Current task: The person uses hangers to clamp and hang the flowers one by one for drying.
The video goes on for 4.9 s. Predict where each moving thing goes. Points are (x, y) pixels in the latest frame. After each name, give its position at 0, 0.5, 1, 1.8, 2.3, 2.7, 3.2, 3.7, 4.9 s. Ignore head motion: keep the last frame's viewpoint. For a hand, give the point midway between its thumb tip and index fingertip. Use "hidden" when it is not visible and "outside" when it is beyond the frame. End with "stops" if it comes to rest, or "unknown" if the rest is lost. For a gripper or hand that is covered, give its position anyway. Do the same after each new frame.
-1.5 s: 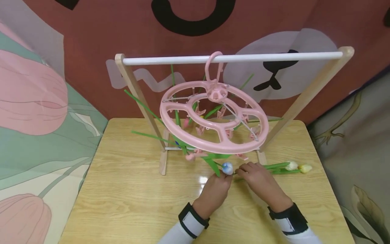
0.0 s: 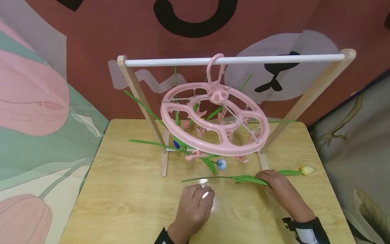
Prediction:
pink round clip hanger: (216, 115) (216, 115) (216, 115) (215, 115) (214, 116) (213, 116) (211, 115) (213, 117) (226, 116)
white tulip with green stem: (238, 178) (228, 179) (222, 179) (224, 169) (220, 165) (215, 165) (214, 163) (215, 164) (195, 159)
left hand: (215, 192) (231, 187) (237, 183) (235, 180) (234, 170) (233, 169) (233, 169) (229, 170) (201, 156)
right hand: (261, 181) (250, 185) (244, 185) (242, 154) (237, 163) (234, 163) (256, 156) (259, 136) (240, 154)

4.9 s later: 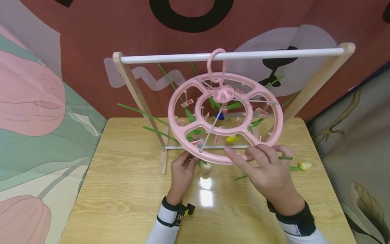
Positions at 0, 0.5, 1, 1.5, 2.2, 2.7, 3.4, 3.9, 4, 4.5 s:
pink round clip hanger: (224, 113) (214, 114) (209, 111) stops
white tulip with green stem: (194, 156) (184, 151) (182, 150) (184, 154) (205, 161) stops
pale yellow tulip with green stem: (290, 168) (290, 168) (290, 168) (290, 168) (281, 170) (278, 180) (258, 184) (256, 182) (255, 184) (239, 187)
left hand: (200, 153) (196, 150) (193, 150) (193, 154) (194, 170) (225, 188) (225, 183) (215, 180) (216, 180) (237, 194)
right hand: (239, 150) (235, 157) (289, 158) (277, 165) (263, 173) (252, 177) (246, 181) (269, 184) (267, 184) (252, 188)

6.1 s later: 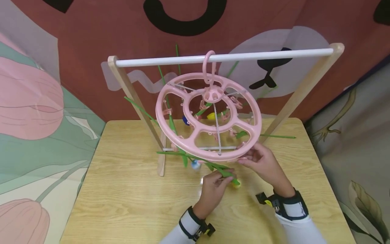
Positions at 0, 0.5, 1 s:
pale yellow tulip with green stem: (216, 168) (223, 171) (225, 170)
right hand: (240, 151) (234, 157) (231, 157)

